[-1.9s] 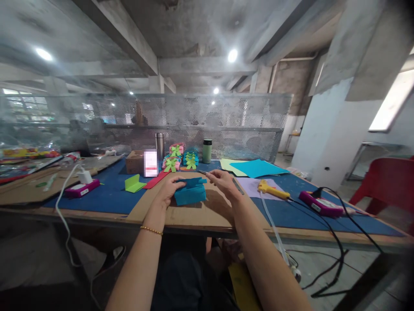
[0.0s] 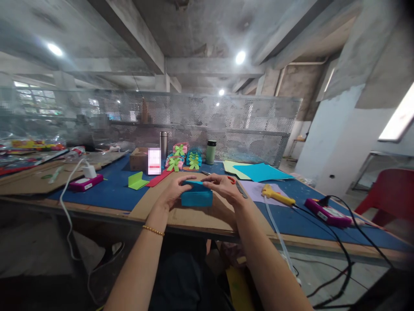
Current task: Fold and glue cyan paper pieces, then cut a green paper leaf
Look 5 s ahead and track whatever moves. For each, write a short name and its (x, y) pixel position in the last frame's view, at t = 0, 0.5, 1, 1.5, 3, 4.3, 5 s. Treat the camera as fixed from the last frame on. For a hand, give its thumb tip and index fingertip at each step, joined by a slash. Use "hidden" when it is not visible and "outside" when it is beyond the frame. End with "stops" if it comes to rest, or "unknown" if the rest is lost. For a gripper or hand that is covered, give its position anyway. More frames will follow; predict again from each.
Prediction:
cyan folded paper box: (197, 194) (197, 189) (196, 193) (198, 194) (198, 174) (192, 174) (191, 177)
left hand: (195, 186)/(197, 178) (197, 186)/(194, 171) (195, 190)/(195, 175) (196, 196)/(197, 176) (192, 181)/(190, 174) (198, 179)/(197, 181) (202, 183)/(199, 184)
right hand: (203, 183)/(201, 183) (205, 180)/(204, 182) (198, 184)/(196, 186) (198, 186)/(195, 187) (203, 180)/(206, 178) (199, 185)/(193, 176) (197, 186)/(195, 183)

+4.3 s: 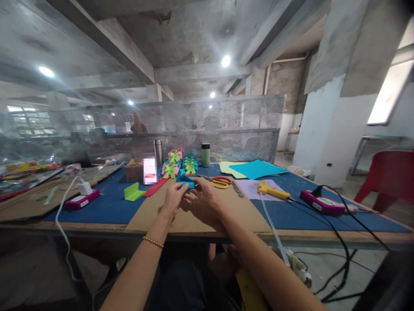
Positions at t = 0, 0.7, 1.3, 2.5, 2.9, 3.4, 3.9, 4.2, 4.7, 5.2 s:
left hand: (192, 184)/(191, 186) (195, 188)/(193, 188) (190, 184)/(191, 187) (174, 177)/(176, 180) (181, 175)/(182, 174) (180, 178)/(182, 178) (185, 181)/(179, 175) (192, 188)/(187, 177) (190, 192)/(194, 183) (192, 191)/(195, 181)
right hand: (193, 190)/(187, 181) (191, 190)/(189, 188) (194, 191)/(190, 188) (197, 179)/(198, 177) (196, 179)/(195, 176) (196, 181)/(193, 175) (196, 184)/(189, 180) (194, 185)/(189, 183) (191, 182)/(192, 188) (190, 183)/(192, 188)

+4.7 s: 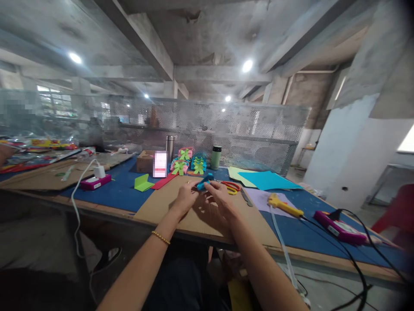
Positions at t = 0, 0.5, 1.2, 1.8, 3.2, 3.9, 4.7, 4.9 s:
left hand: (199, 192)/(205, 184) (202, 192)/(206, 182) (203, 191)/(205, 191) (203, 192)/(207, 190) (204, 194)/(209, 192) (203, 192)/(208, 185) (206, 193)/(209, 190) (203, 190)/(206, 187)

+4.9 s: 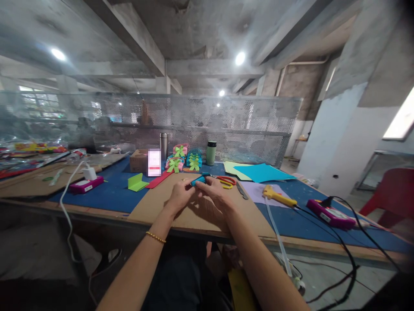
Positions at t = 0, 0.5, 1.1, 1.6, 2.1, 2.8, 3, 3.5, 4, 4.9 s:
cyan folded paper box: (199, 181) (197, 179) (197, 179) (199, 181) (197, 181) (193, 175) (191, 173) (194, 174) stops
left hand: (198, 186)/(201, 183) (198, 186)/(198, 181) (198, 185)/(199, 177) (196, 182)/(198, 181) (195, 182)/(196, 183) (182, 174)/(180, 174) (178, 174)/(176, 173) (182, 176)/(179, 175) (183, 178)/(180, 175) (180, 172)/(179, 174)
right hand: (195, 183)/(197, 186) (198, 178)/(197, 182) (198, 178)/(199, 182) (196, 179)/(200, 182) (194, 180)/(198, 182) (214, 173)/(214, 171) (213, 170)/(206, 171) (204, 174)/(202, 173) stops

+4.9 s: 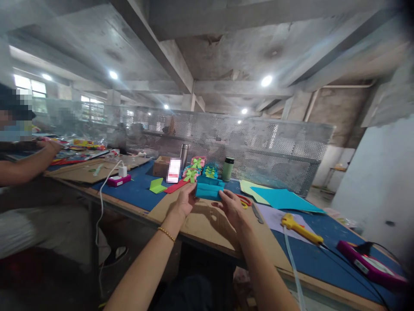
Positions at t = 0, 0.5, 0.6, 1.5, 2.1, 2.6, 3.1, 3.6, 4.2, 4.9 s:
cyan folded paper box: (210, 188) (210, 189) (210, 190) (211, 198) (208, 205) stops
right hand: (218, 189)/(217, 190) (218, 190)/(217, 191) (218, 191)/(218, 190) (224, 190)/(221, 190) (212, 198)/(209, 196) (211, 199)/(209, 196) (213, 200)/(209, 195) (213, 199)/(209, 196) (210, 197)/(208, 195) (210, 197)/(209, 200)

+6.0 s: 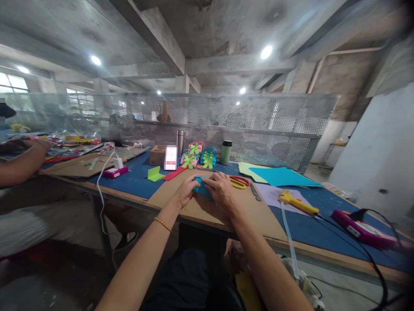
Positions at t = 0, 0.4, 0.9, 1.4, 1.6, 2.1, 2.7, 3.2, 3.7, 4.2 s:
cyan folded paper box: (202, 187) (201, 186) (205, 178) (207, 180) (207, 180) (208, 182) (207, 183) (206, 183) (204, 185) (204, 186)
left hand: (201, 185)/(205, 177) (204, 180)/(203, 179) (199, 173)/(199, 169) (201, 176)/(202, 170) (201, 176)/(201, 171) (203, 178)/(204, 173) (205, 178)/(206, 174) (206, 180)/(208, 177) stops
right hand: (206, 184)/(201, 180) (205, 183)/(202, 180) (223, 169)/(219, 171) (215, 176)/(213, 175) (218, 172)/(215, 172) (219, 171)/(217, 174) (215, 175)/(212, 171) (213, 171)/(209, 169) (210, 173)/(207, 169) (204, 173)/(207, 173)

